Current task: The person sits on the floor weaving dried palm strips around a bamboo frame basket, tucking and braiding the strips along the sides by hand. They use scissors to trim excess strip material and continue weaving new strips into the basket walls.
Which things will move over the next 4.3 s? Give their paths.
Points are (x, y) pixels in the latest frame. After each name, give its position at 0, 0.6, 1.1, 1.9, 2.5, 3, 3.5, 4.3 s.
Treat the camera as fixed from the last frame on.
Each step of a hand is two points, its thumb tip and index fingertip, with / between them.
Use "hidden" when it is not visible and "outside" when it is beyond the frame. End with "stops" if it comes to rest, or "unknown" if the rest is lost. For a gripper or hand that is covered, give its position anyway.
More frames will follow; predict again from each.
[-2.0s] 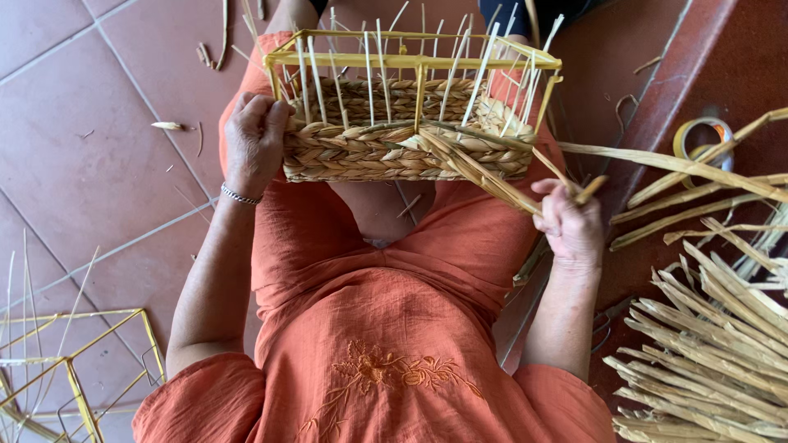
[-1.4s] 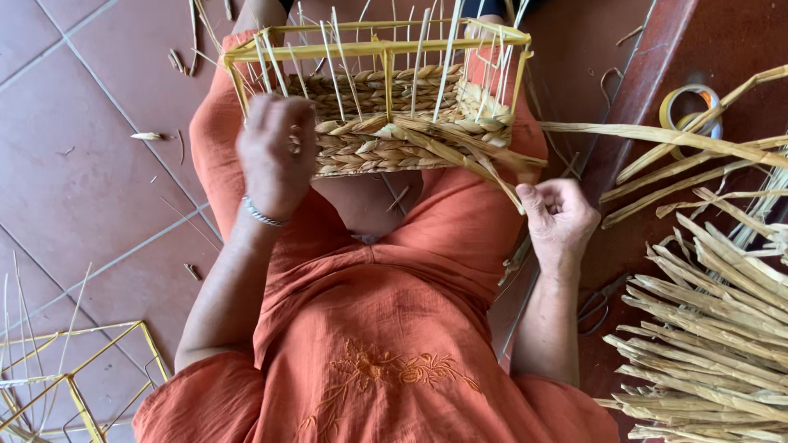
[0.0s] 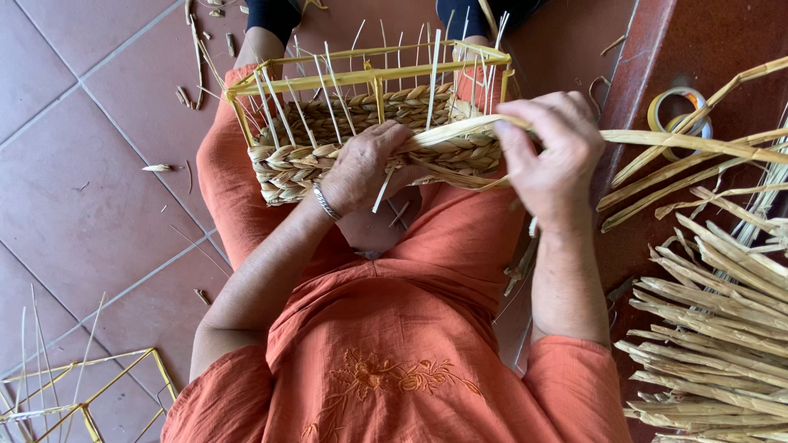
bunch of dried palm weaving strips: (462, 133) (477, 143) (486, 153) (468, 157) (431, 69) (433, 77) (489, 91) (475, 153)
left hand: (417, 168)/(413, 139) (396, 145)/(393, 138) (395, 121)/(393, 91) (402, 159)/(411, 140) (410, 120)/(404, 115) (420, 114)/(404, 100) (426, 142)/(427, 131) (417, 112)/(413, 104)
right hand: (501, 117)/(508, 107) (418, 127)/(447, 123) (563, 150)/(591, 163) (464, 186)/(476, 180) (443, 130)/(448, 116) (447, 130)/(446, 119) (444, 124)/(446, 114) (512, 163)/(536, 168)

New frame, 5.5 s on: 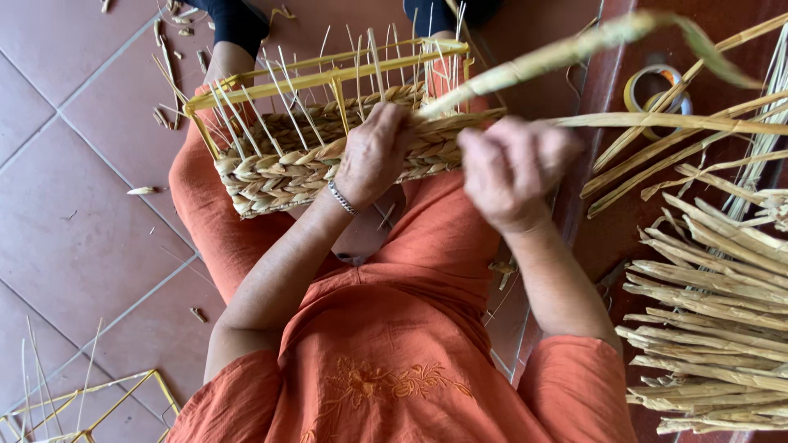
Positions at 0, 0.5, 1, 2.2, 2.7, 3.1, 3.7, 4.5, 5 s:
bunch of dried palm weaving strips: (474, 98) (402, 74) (445, 113) (470, 137) (475, 142) (425, 71) (468, 113) (449, 140) (453, 140)
left hand: (415, 123)/(412, 118) (394, 118)/(383, 103) (416, 134)/(419, 122) (409, 121)/(411, 111) (438, 150)/(439, 131) (415, 124)/(410, 118) (427, 148)/(437, 124) (426, 149)/(425, 145) (423, 147)/(421, 143)
right hand: (457, 126)/(465, 129) (409, 132)/(409, 125) (446, 124)/(470, 103) (470, 169)/(490, 149) (502, 129)/(500, 132) (442, 123)/(450, 100) (428, 153)/(431, 147) (466, 121)/(474, 124) (461, 142)/(474, 147)

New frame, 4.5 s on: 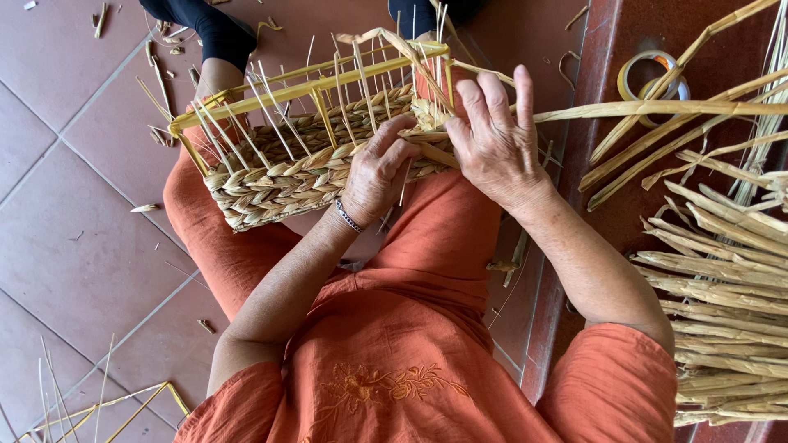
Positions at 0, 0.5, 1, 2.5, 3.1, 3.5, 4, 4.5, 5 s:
bunch of dried palm weaving strips: (437, 141) (441, 142) (443, 142) (442, 76) (460, 98) (453, 127) (452, 129) (465, 127) (489, 113)
left hand: (414, 152)/(413, 149) (412, 151)/(409, 147) (407, 155)/(407, 151) (409, 119)/(405, 110) (427, 122)/(424, 115) (435, 132)/(435, 111) (422, 130)/(416, 125) (425, 116)/(429, 99) (440, 120)/(439, 117)
right hand: (453, 122)/(462, 124) (449, 143)/(463, 147) (433, 118)/(462, 111) (443, 105)/(449, 92) (441, 134)/(445, 133) (447, 107)/(454, 84) (450, 117)/(470, 114) (467, 158)/(480, 128) (535, 90)/(533, 90)

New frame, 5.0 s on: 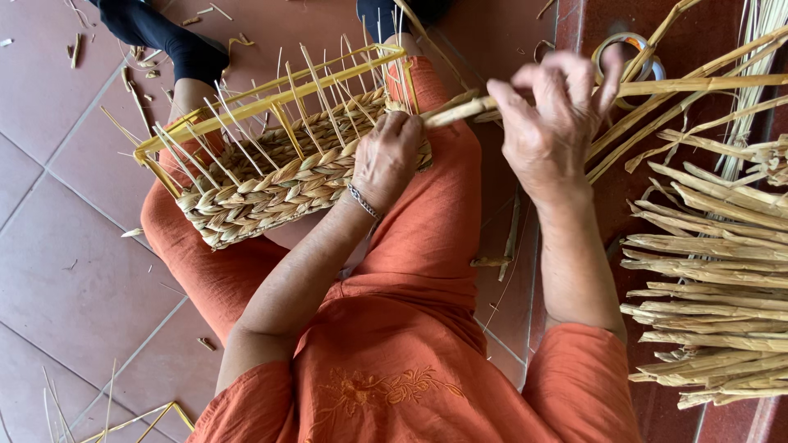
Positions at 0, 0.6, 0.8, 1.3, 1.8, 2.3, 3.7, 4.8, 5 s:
woven basket with yellow frame: (286, 148) (288, 147) (288, 151) (295, 147) (322, 145) (300, 159) (257, 127) (298, 133) (306, 132)
black scissors: (596, 268) (596, 268) (596, 268) (596, 268) (596, 268) (596, 268) (595, 268) (398, 172) (368, 168)
bunch of dried palm weaving strips: (458, 111) (409, 77) (407, 87) (443, 119) (449, 105) (451, 113) stops
left hand: (414, 121)/(414, 118) (409, 113)/(403, 87) (420, 133)/(406, 121) (256, 198)/(259, 191) (202, 201)/(196, 193) (180, 188)/(179, 187) (112, 147)/(136, 140) (311, 145)/(307, 146) (303, 140)/(311, 139)
right hand: (499, 84)/(497, 85) (412, 91)/(408, 77) (413, 94)/(405, 70) (439, 88)/(445, 76) (464, 62)/(457, 75) (469, 63)/(461, 79) (567, 275)/(594, 275) (422, 202)/(424, 151) (391, 194)/(395, 145)

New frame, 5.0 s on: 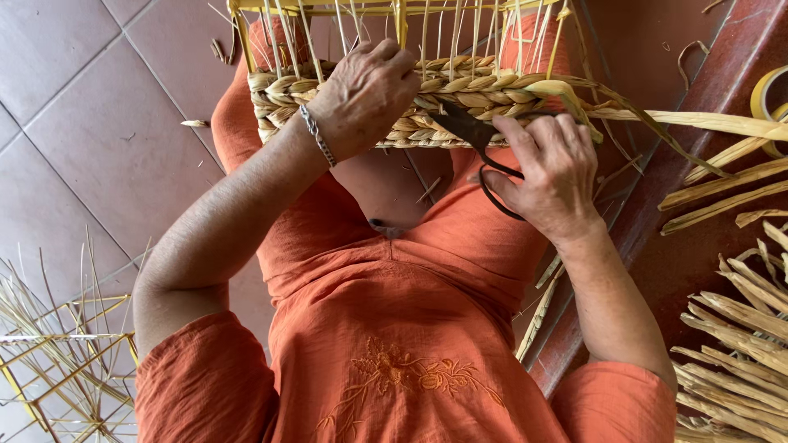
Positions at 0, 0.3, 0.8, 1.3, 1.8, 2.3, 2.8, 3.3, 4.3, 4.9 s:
woven basket with yellow frame: (404, 71) (406, 70) (412, 72) (410, 71) (418, 70) (423, 75) (422, 67) stops
black scissors: (480, 137) (442, 116) (431, 116) (440, 109) (398, 109) (348, 106) (351, 108) (344, 113) (392, 114) (350, 122)
left hand: (397, 80)/(406, 82) (393, 82)/(397, 86) (410, 72)/(413, 79) (403, 27)/(400, 32) (345, 83)/(344, 88) (345, 72)/(357, 84) (352, 70)/(361, 80) (355, 82)/(363, 83) (302, 98)/(297, 85) (344, 114)/(338, 108)
right hand: (473, 168)/(501, 117) (445, 145)/(461, 90) (438, 154)/(442, 85) (442, 148)/(464, 82) (422, 148)/(433, 79) (386, 143)/(375, 73) (391, 140)/(383, 74) (383, 144)/(367, 75) (434, 149)/(443, 84) (394, 158)/(385, 92)

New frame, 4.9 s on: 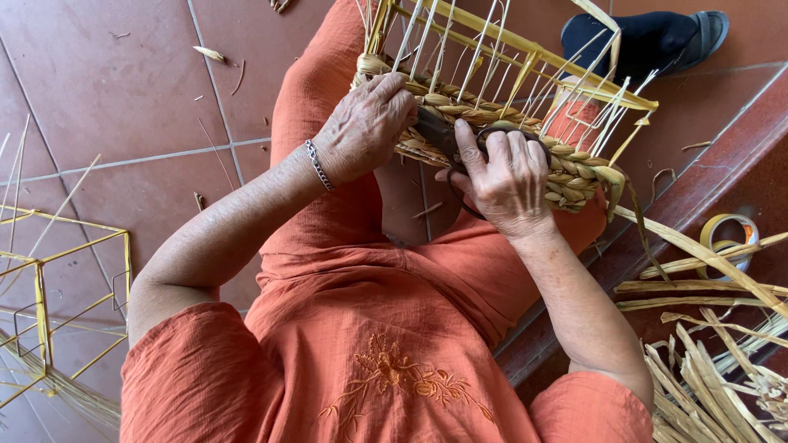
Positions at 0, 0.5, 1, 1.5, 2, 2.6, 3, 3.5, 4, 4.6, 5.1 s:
woven basket with yellow frame: (496, 108) (490, 108) (490, 108) (485, 113) (482, 113) (487, 109) stops
black scissors: (448, 139) (509, 161) (545, 198) (516, 186) (485, 181) (523, 170) (514, 173) (497, 146) (482, 142) (483, 146) (500, 178)
left hand: (407, 119)/(406, 112) (239, 91)/(244, 90) (367, 133)/(375, 125) (451, 138)/(450, 131) (400, 148)/(400, 150) (450, 66)/(454, 60) (476, 56)/(464, 52) (455, 64)/(472, 65) (457, 72)/(477, 70) (471, 68)/(491, 69) outside
right hand: (438, 177)/(461, 117) (490, 204)/(516, 147) (524, 221)/(551, 181) (489, 217)/(536, 175) (467, 206)/(503, 168) (491, 194)/(534, 152) (486, 199)/(526, 164) (464, 178)/(518, 133) (460, 175)/(500, 127) (461, 171)/(498, 134) (473, 204)/(507, 166)

